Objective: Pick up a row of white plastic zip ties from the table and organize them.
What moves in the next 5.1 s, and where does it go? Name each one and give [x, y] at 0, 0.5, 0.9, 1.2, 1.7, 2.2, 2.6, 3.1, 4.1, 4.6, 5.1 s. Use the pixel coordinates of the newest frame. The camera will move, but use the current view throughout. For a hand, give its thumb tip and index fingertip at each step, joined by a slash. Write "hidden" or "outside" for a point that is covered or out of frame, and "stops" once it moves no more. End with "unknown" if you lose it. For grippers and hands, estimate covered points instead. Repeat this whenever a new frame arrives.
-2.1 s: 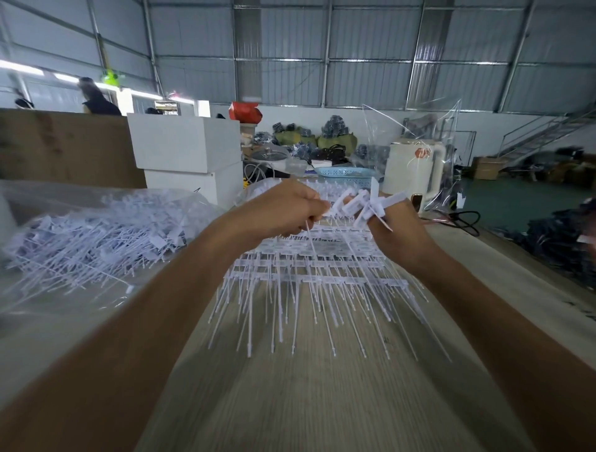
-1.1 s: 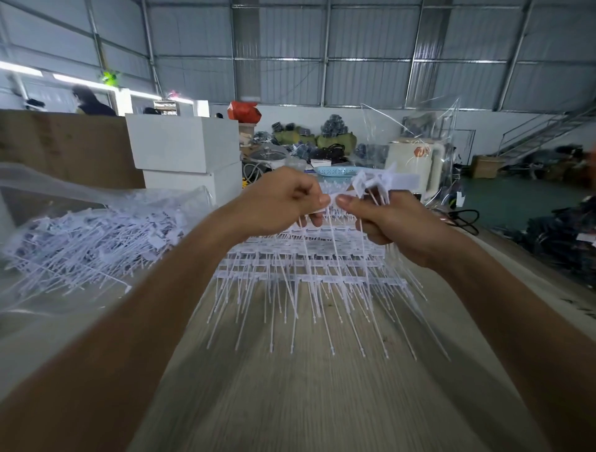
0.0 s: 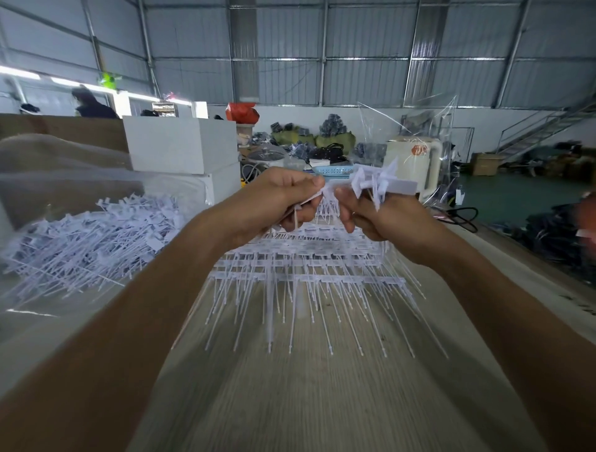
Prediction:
white plastic zip tie bunch: [346, 193] [360, 203] [361, 198] [360, 189] [343, 195] [336, 200] [339, 200] [412, 168] [362, 178] [342, 199] [352, 187]
left hand: [323, 185]/[315, 209] [348, 225]/[339, 227] [330, 215]/[353, 204] [327, 212]/[323, 202] [315, 184]/[324, 190] [309, 201]/[315, 214] [310, 203]/[309, 217] [316, 204]/[325, 210] [323, 185]/[325, 178] [309, 190]/[318, 188] [316, 192]/[315, 193]
right hand: [335, 185]/[345, 219] [381, 198]/[378, 211] [362, 188]/[362, 219] [348, 172]/[349, 193] [330, 211]/[324, 203] [331, 208]/[330, 220] [335, 205]/[334, 215] [388, 166]/[381, 184] [332, 185]/[337, 184] [348, 205]/[345, 220] [339, 193]/[337, 194]

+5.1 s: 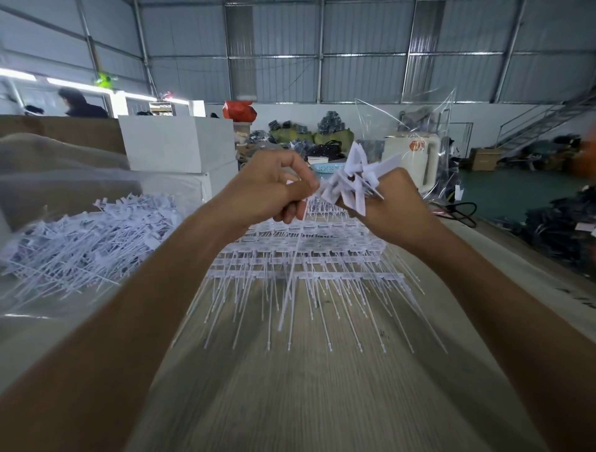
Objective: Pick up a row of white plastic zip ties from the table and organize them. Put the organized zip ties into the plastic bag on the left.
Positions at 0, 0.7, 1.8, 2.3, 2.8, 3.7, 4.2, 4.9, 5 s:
white plastic zip tie bunch: [349, 183] [360, 174] [376, 139] [94, 241] [86, 229] hidden hidden hidden hidden
row of white plastic zip ties: hidden hidden hidden hidden hidden [315, 251] [323, 259] [325, 154] [318, 150]
left hand: [313, 188]/[312, 189] [328, 185]/[333, 181] [336, 179]/[346, 202] [69, 250]/[60, 273] [54, 237]/[55, 236] [309, 225]/[309, 218] [304, 252]/[306, 249] [330, 139]/[341, 121] [324, 136]/[335, 118]
right hand: [336, 188]/[334, 190] [347, 175]/[334, 191] [339, 173]/[322, 180] [393, 225]/[385, 241] [388, 240]/[383, 256] [396, 260]/[390, 260] [393, 248]/[391, 261] [428, 162]/[427, 151] [433, 149]/[434, 137]

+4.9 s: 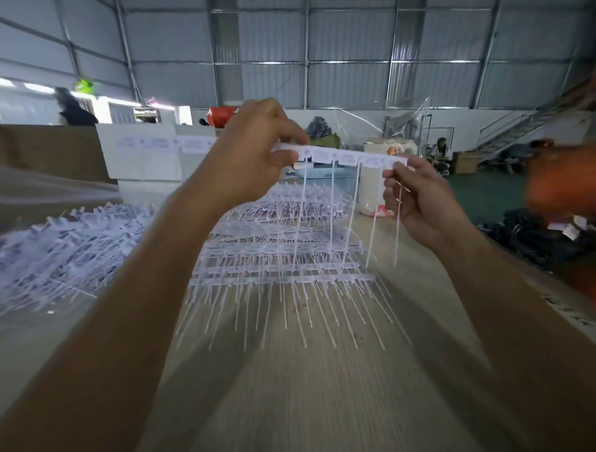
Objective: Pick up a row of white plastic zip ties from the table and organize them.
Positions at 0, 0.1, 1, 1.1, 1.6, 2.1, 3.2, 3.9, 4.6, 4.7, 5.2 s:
row of white plastic zip ties: [293, 163] [285, 160] [288, 227] [285, 225] [296, 223] [293, 218] [301, 206] [298, 206] [300, 219] [300, 220] [293, 211]
left hand: [298, 148]/[308, 131] [292, 146]/[302, 128] [312, 195]/[300, 213] [311, 196]/[295, 211] [305, 197]/[284, 214] [299, 187]/[283, 211] [313, 188]/[287, 203] [309, 188]/[309, 192] [312, 196]/[294, 213] [308, 196]/[289, 215] [304, 186]/[280, 208]
right hand: [395, 169]/[393, 158] [397, 157]/[397, 145] [324, 199]/[324, 193] [321, 208]/[322, 205] [318, 218]/[316, 222] [311, 207]/[310, 200] [328, 192]/[327, 187] [328, 184]/[312, 195] [321, 213]/[318, 213] [320, 212]/[317, 212] [315, 206]/[309, 202]

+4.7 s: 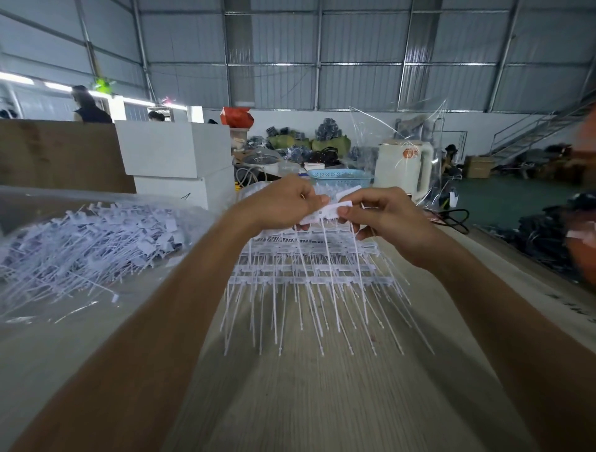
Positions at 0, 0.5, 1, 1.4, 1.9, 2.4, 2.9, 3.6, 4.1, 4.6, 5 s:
row of white plastic zip ties: [321, 219] [316, 209] [322, 191] [312, 188] [325, 190] [327, 185] [346, 198] [333, 189] [349, 170] [346, 178] [337, 170]
left hand: [329, 195]/[309, 215] [326, 184]/[301, 206] [336, 161]/[330, 194] [330, 168]/[313, 187] [341, 170]/[334, 184] [340, 174]/[345, 178] [364, 185]/[383, 185] [337, 172]/[341, 186] [343, 149]/[338, 167] [346, 155]/[348, 180] [337, 141]/[328, 173]
right hand: [341, 211]/[337, 212] [337, 205]/[330, 201] [349, 182]/[338, 170] [340, 180]/[335, 173] [355, 170]/[357, 192] [364, 158]/[363, 170] [387, 157]/[381, 163] [350, 160]/[354, 174] [360, 141]/[363, 148] [364, 150]/[368, 163] [354, 159]/[362, 171]

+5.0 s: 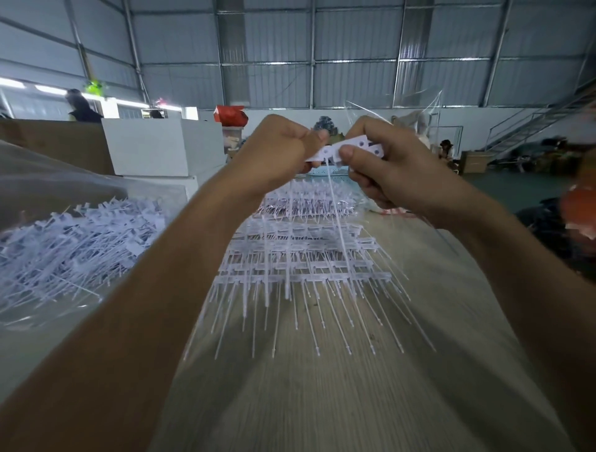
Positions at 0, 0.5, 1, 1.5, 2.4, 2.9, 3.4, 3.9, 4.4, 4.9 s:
row of white plastic zip ties: [328, 160] [323, 161] [331, 166] [352, 170] [328, 178] [336, 155] [323, 162] [314, 159] [347, 163] [344, 176]
left hand: [327, 129]/[319, 164] [321, 139]/[314, 164] [354, 132]/[352, 169] [351, 157]/[352, 179] [330, 166]/[318, 154] [324, 130]/[313, 163] [318, 129]/[299, 166] [317, 130]/[311, 159] [354, 141]/[342, 176] [355, 146]/[333, 182]
right hand: [344, 148]/[354, 160] [339, 148]/[341, 156] [329, 169]/[331, 176] [362, 153]/[345, 151] [333, 179]/[337, 172] [344, 150]/[343, 148] [330, 162]/[339, 163] [326, 152]/[337, 155] [352, 138]/[360, 145] [352, 123]/[351, 136]

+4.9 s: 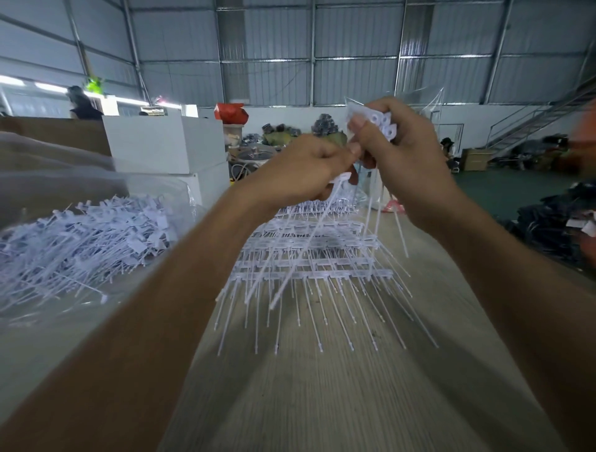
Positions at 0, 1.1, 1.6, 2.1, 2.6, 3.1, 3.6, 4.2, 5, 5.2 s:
row of white plastic zip ties: [346, 172] [361, 176] [370, 177] [345, 156] [350, 135] [342, 136] [342, 134] [339, 157] [356, 147] [352, 139]
left hand: [358, 143]/[335, 179] [373, 155]/[366, 193] [364, 173]/[360, 196] [335, 143]/[323, 139] [325, 126]/[324, 150] [322, 119]/[310, 149] [325, 129]/[310, 149] [326, 147]/[312, 175] [331, 158]/[341, 170] [331, 148]/[346, 149]
right hand: [355, 119]/[354, 133] [369, 102]/[386, 84] [374, 118]/[346, 139] [347, 129]/[340, 155] [357, 129]/[356, 129] [347, 136]/[348, 138] [349, 134]/[348, 120] [337, 158]/[344, 174] [372, 134]/[379, 157] [385, 113]/[375, 151]

